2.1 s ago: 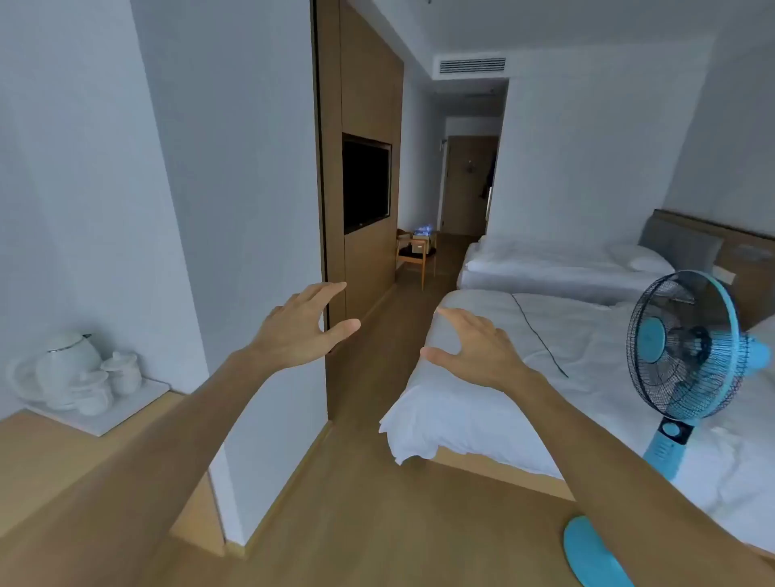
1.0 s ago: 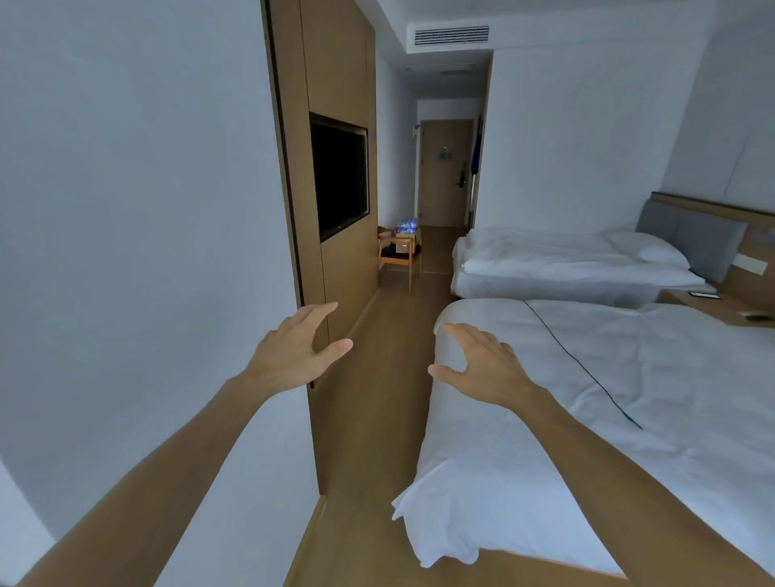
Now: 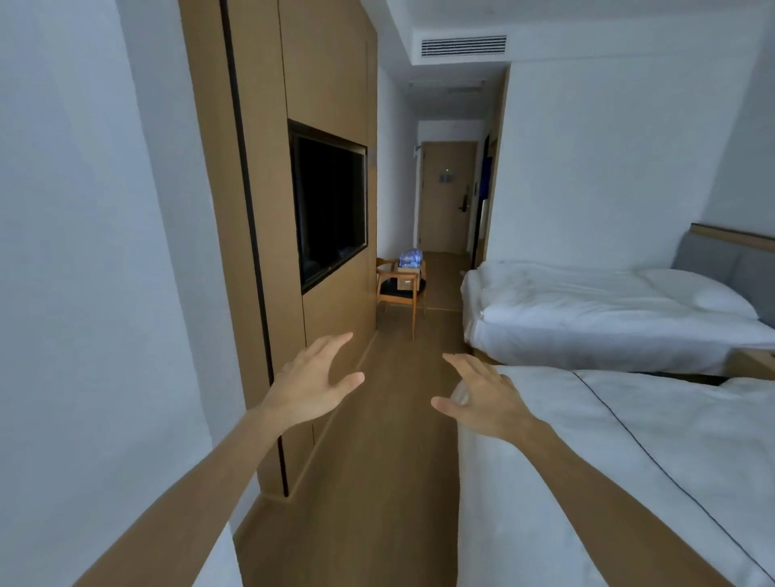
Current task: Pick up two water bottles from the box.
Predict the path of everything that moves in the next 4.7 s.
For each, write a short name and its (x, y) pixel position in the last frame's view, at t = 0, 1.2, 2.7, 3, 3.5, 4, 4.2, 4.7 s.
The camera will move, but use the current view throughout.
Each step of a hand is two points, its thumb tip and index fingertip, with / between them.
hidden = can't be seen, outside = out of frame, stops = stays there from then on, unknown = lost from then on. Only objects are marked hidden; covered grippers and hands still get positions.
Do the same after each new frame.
left hand: (364, 370)/(352, 328) (397, 256)/(390, 243) (423, 233)/(418, 229) (423, 229)/(419, 225) (423, 230)/(419, 228) (415, 230)/(411, 228) (409, 234)/(404, 233) (402, 243)/(400, 247)
right hand: (433, 398)/(445, 352) (425, 271)/(432, 256) (436, 245)/(439, 237) (435, 239)/(438, 232) (434, 235)/(435, 232) (426, 233)/(425, 231) (421, 236)/(420, 235) (413, 243)/(411, 242)

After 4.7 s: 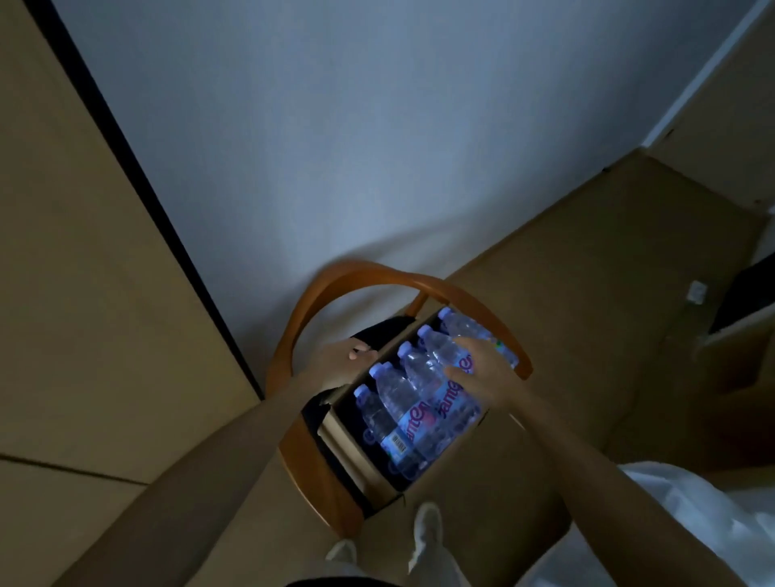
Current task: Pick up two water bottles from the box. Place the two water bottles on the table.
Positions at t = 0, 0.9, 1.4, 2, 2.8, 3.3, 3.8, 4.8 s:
clear water bottle with purple cap: (408, 411) (412, 422) (417, 436) (392, 478) hidden hidden hidden hidden
clear water bottle with purple cap: (435, 390) (431, 399) (430, 402) (398, 405) outside hidden hidden hidden
left hand: (376, 351)/(371, 352) (380, 375)/(366, 383) (367, 400)/(365, 411) (337, 453)/(339, 468) unknown
right hand: (445, 369)/(455, 341) (400, 335)/(394, 329) (389, 369)/(406, 355) (357, 371)/(363, 360) unknown

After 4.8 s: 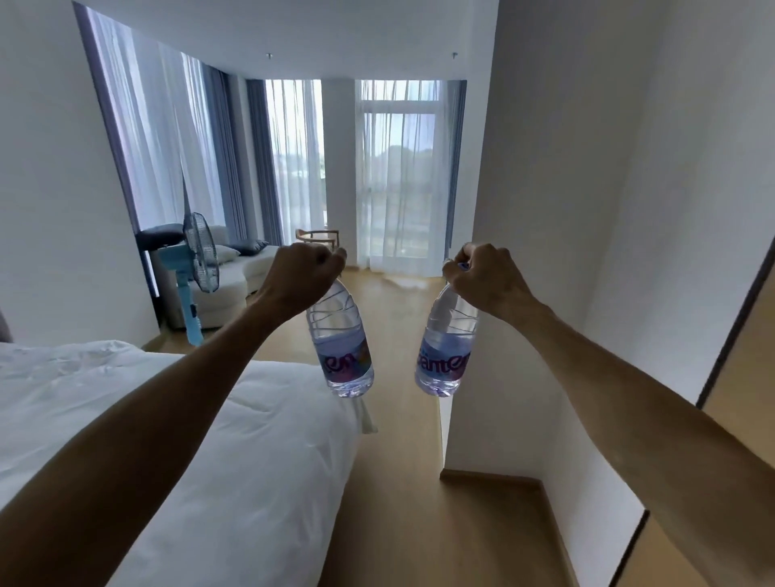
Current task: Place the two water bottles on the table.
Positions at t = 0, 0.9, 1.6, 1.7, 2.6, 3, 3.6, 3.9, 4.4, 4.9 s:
clear water bottle with purple cap: (340, 340) (354, 250) (367, 230) (367, 230) (379, 217) (386, 212) (407, 206) (425, 207) (451, 213) (473, 222)
clear water bottle with purple cap: (446, 339) (408, 259) (404, 234) (403, 233) (403, 221) (408, 216) (425, 211) (442, 213) (464, 217) (479, 223)
left hand: (343, 250)/(330, 280) (356, 208)/(352, 221) (373, 197)/(368, 207) (373, 198)/(367, 207) (384, 195)/(379, 201) (389, 192)/(386, 198) (412, 193)/(410, 197) (430, 196)/(426, 200) (459, 206)/(456, 209) (482, 220)/(479, 222)
right hand: (447, 263)/(454, 273) (405, 216)/(409, 221) (398, 203)/(402, 205) (397, 202)/(401, 205) (400, 199)/(403, 202) (405, 196)/(408, 199) (425, 197)/(427, 199) (442, 201)/(444, 203) (468, 208)/(470, 210) (486, 221)/(487, 222)

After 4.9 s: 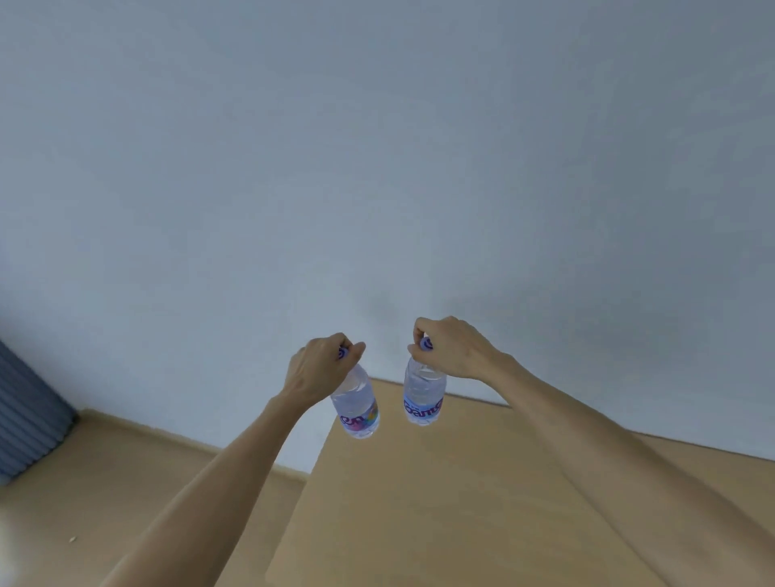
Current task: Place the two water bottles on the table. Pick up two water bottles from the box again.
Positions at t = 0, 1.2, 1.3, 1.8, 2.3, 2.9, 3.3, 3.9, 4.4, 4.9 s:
clear water bottle with purple cap: (355, 399) (394, 357) (395, 358) (394, 360) (393, 355) (381, 344) hidden hidden hidden hidden
clear water bottle with purple cap: (424, 389) (423, 358) (422, 358) (426, 367) (424, 363) (410, 346) hidden hidden hidden hidden
left hand: (356, 344)/(345, 362) (394, 347)/(389, 337) (393, 360)/(382, 348) (393, 379)/(383, 357) (391, 371)/(385, 343) (464, 292)/(473, 277) outside unknown
right hand: (413, 345)/(424, 345) (420, 342)/(425, 329) (419, 348)/(430, 334) (426, 392)/(439, 381) (423, 383)/(441, 375) (537, 315)/(557, 306) outside unknown

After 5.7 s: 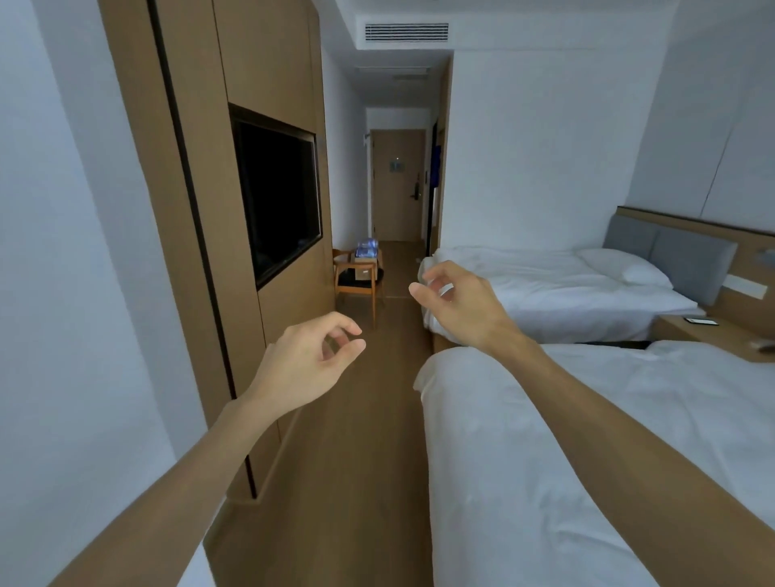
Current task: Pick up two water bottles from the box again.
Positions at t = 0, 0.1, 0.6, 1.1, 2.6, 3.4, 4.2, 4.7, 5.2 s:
left hand: (362, 340)/(361, 331) (363, 315)/(362, 309) (376, 263)/(375, 257) (383, 241)/(381, 235) (388, 218)/(386, 218) (388, 215)/(387, 214) (381, 213)/(379, 215) (366, 222)/(364, 223) (360, 237)/(357, 240)
right hand: (411, 281)/(420, 276) (403, 268)/(412, 264) (394, 232)/(400, 232) (395, 217)/(399, 217) (395, 212)/(398, 212) (393, 206)/(395, 207) (384, 209)/(384, 210) (372, 218)/(372, 219) (362, 233)/(362, 235)

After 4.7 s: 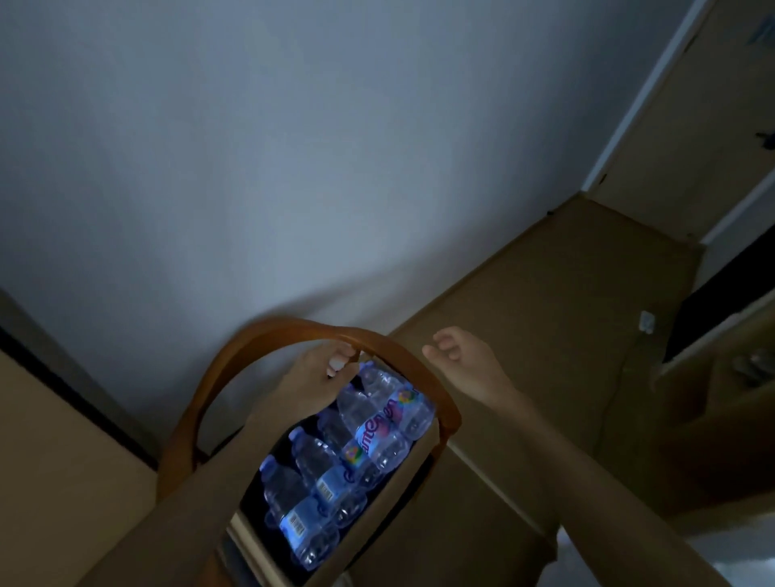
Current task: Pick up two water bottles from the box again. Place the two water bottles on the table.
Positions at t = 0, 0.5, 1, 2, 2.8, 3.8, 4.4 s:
clear water bottle with purple cap: (371, 430) (370, 430) (365, 439) (354, 461) (295, 503) hidden hidden
clear water bottle with purple cap: (400, 401) (400, 401) (393, 411) (392, 408) (323, 425) hidden hidden
left hand: (356, 364)/(354, 354) (342, 376)/(333, 376) (338, 381)/(341, 383) (322, 407)/(315, 429) (215, 483)/(232, 495) unknown
right hand: (426, 347)/(433, 339) (376, 353)/(379, 352) (363, 356)/(358, 358) (351, 372)/(366, 366) (272, 384)/(283, 372) unknown

